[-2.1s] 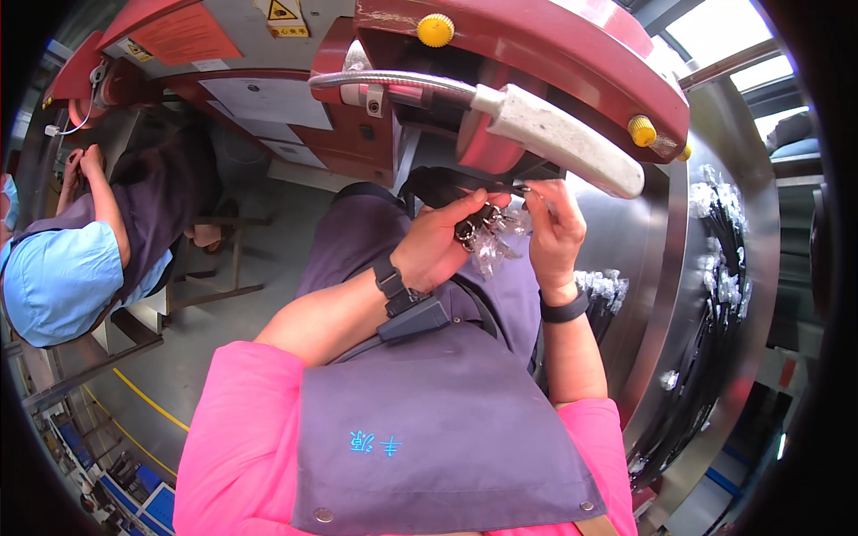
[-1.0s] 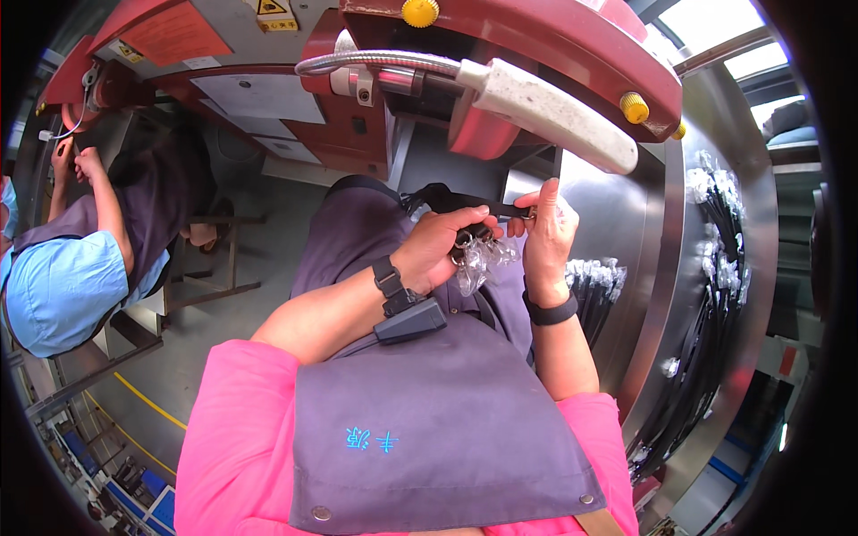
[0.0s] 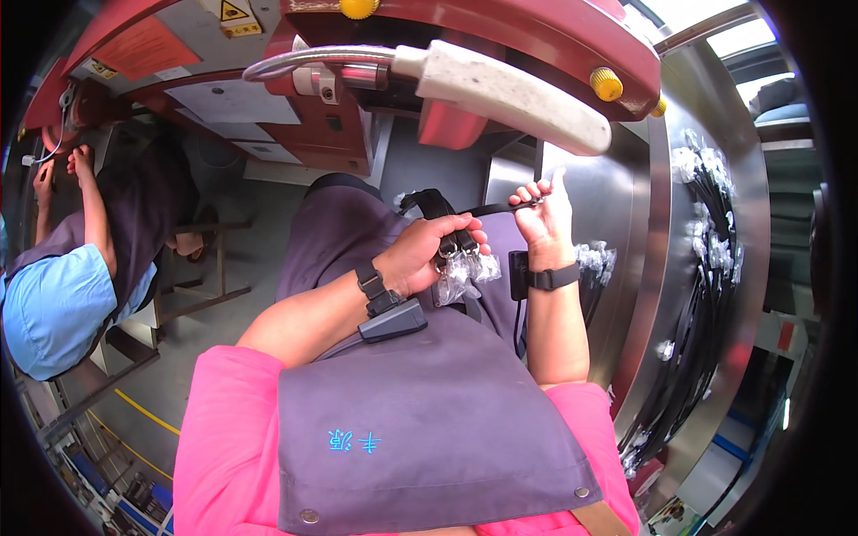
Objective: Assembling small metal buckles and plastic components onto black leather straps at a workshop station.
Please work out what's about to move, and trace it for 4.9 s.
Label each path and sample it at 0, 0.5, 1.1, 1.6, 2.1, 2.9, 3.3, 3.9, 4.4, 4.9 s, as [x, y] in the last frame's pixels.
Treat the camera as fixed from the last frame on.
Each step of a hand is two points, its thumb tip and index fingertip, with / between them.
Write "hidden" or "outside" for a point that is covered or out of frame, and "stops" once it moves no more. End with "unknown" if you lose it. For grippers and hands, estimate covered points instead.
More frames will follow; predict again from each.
bunch of black leather straps with plastic-wrapped metal clasps: [453, 230] [431, 214] [427, 198] [436, 189] [432, 186] [437, 186] [432, 184] [438, 191] [433, 200] [429, 189]
left hand: [464, 215]/[475, 224] [444, 195]/[458, 195] [442, 188]/[449, 180] [442, 167]/[461, 170] [438, 164]/[459, 165] [448, 167]/[466, 166] [442, 164]/[459, 164] [446, 169]/[463, 170] [450, 188]/[457, 179] [438, 170]/[454, 171]
right hand: [563, 166]/[547, 192] [453, 234]/[464, 225] [482, 196]/[490, 186] [485, 159]/[483, 156] [480, 147]/[480, 144] [493, 157]/[490, 155] [485, 153]/[484, 150] [495, 174]/[497, 165] [493, 204]/[498, 187] [487, 164]/[487, 160]

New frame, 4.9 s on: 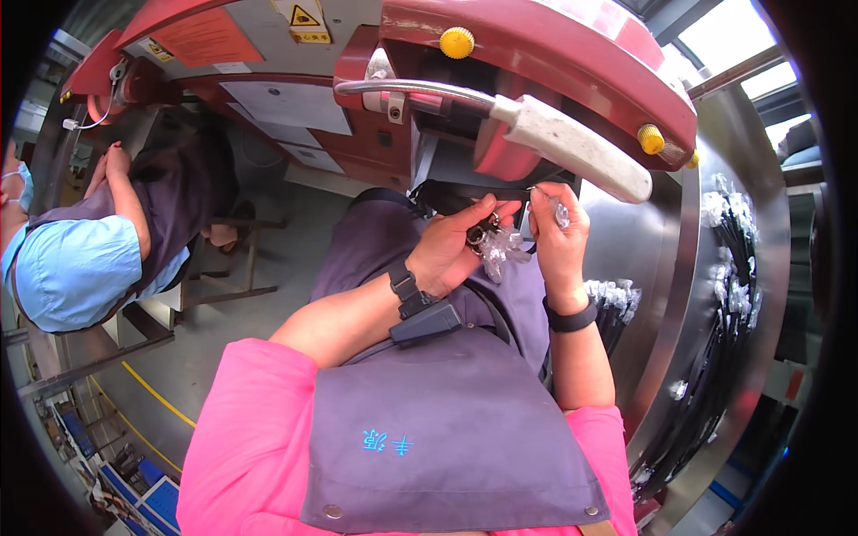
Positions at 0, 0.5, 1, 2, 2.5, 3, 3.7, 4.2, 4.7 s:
bunch of black leather straps with plastic-wrapped metal clasps: [476, 213] [474, 211] [479, 208] [476, 207] [474, 209] [479, 209] [474, 229] [482, 237] [485, 242]
left hand: [487, 196]/[501, 198] [482, 192]/[497, 194] [490, 190]/[507, 194] [487, 189]/[504, 192] [483, 189]/[500, 192] [489, 190]/[505, 192] [501, 236]/[511, 223] [491, 225]/[502, 227] [500, 235]/[509, 240]
right hand: [533, 195]/[532, 191] [531, 178]/[529, 178] [540, 183]/[538, 180] [534, 183]/[532, 180] [530, 182]/[528, 181] [540, 183]/[536, 182] [540, 246]/[549, 237] [524, 249]/[541, 232] [558, 220]/[555, 235]

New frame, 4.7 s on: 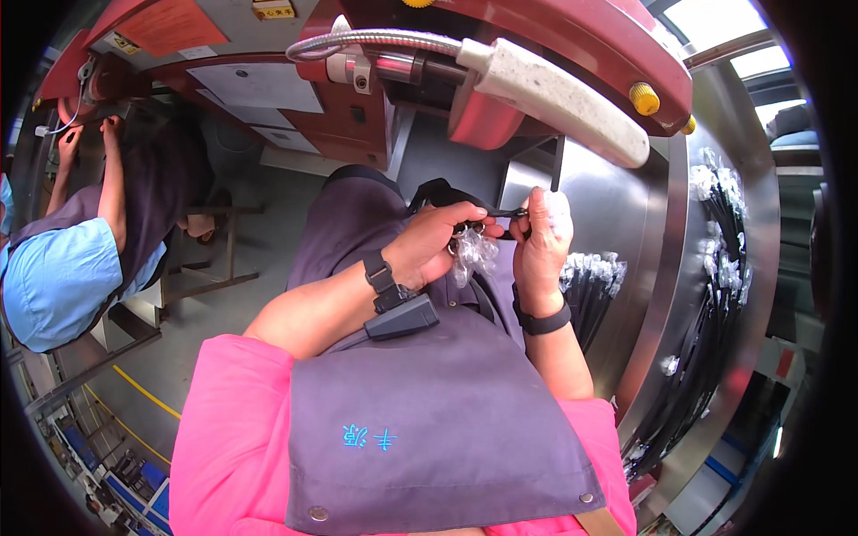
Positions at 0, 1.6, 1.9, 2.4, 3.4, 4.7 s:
bunch of black leather straps with plastic-wrapped metal clasps: [464, 216] [452, 189] stops
left hand: [480, 209]/[489, 213] [471, 170]/[483, 170] [470, 164]/[484, 167] [468, 162]/[483, 166] [469, 164]/[481, 165] [469, 178]/[474, 172]
right hand: [540, 192]/[538, 207] [513, 168]/[510, 165] [514, 154]/[509, 157] [510, 148]/[505, 151] [511, 154]/[508, 154] [514, 184]/[519, 173]

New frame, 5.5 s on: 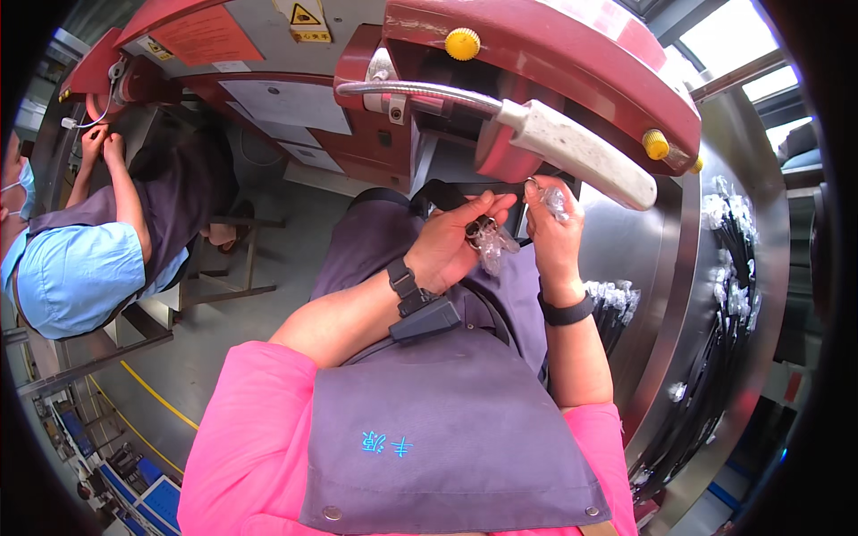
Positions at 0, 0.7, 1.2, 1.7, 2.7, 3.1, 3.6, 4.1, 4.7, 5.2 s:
bunch of black leather straps with plastic-wrapped metal clasps: [471, 213] [468, 214] [474, 212] [473, 213] [478, 211] [478, 234] [473, 223] [483, 240] [486, 256] [490, 236]
left hand: [485, 193]/[497, 195] [482, 194]/[498, 196] [492, 194]/[504, 196] [496, 207]/[503, 204] [494, 195]/[505, 197] [493, 218]/[502, 217] [491, 220]/[493, 206] [499, 229]/[512, 239] [503, 212]/[517, 225] [501, 211]/[513, 215]
right hand: [530, 185]/[529, 182] [530, 184]/[529, 183] [541, 184]/[537, 183] [542, 206]/[540, 196] [544, 196]/[543, 188] [519, 256]/[518, 238] [537, 237]/[550, 231] [562, 218]/[574, 224] [497, 258]/[497, 251] [512, 246]/[517, 241]

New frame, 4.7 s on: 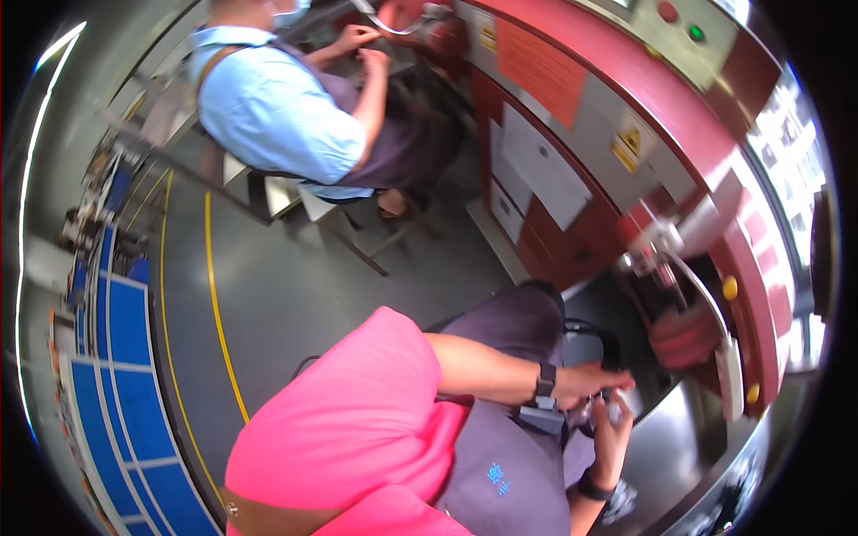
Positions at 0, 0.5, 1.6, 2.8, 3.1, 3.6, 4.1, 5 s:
bunch of black leather straps with plastic-wrapped metal clasps: [593, 395] [607, 384] [610, 365] [613, 362] [614, 361] [615, 361] [610, 381] [613, 359]
left hand: [629, 374]/[627, 388] [628, 372]/[631, 380] [630, 360]/[634, 368] [637, 360]/[641, 367] [634, 358]/[637, 364] [639, 356]/[642, 362] [627, 366]/[631, 379] [633, 356]/[636, 363]
right hand: [599, 402]/[600, 397] [615, 401]/[620, 400] [655, 376]/[655, 376] [664, 376]/[662, 374] [663, 372]/[662, 369] [665, 371]/[665, 368] [628, 400]/[638, 389] [662, 373]/[661, 371]

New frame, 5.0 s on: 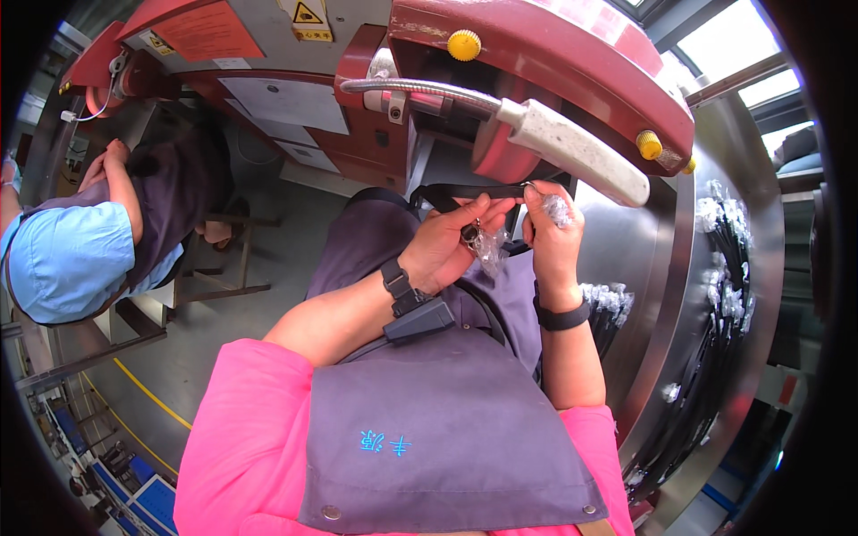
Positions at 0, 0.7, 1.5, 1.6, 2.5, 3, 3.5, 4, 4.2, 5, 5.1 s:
left hand: [482, 196]/[494, 198] [483, 193]/[497, 195] [480, 194]/[492, 196] [480, 193]/[492, 196] [493, 212]/[505, 206] [485, 204]/[496, 206] [478, 191]/[490, 195] [480, 188]/[492, 191] [485, 191]/[499, 195] [486, 212]/[496, 207] [487, 215]/[493, 205]
right hand: [531, 188]/[529, 187] [531, 182]/[529, 178] [528, 187]/[527, 182] [528, 187]/[528, 182] [543, 224]/[547, 214] [535, 214]/[537, 205] [530, 188]/[528, 187] [531, 182]/[529, 182] [540, 187]/[538, 184] [522, 244]/[523, 225] [528, 241]/[534, 224]

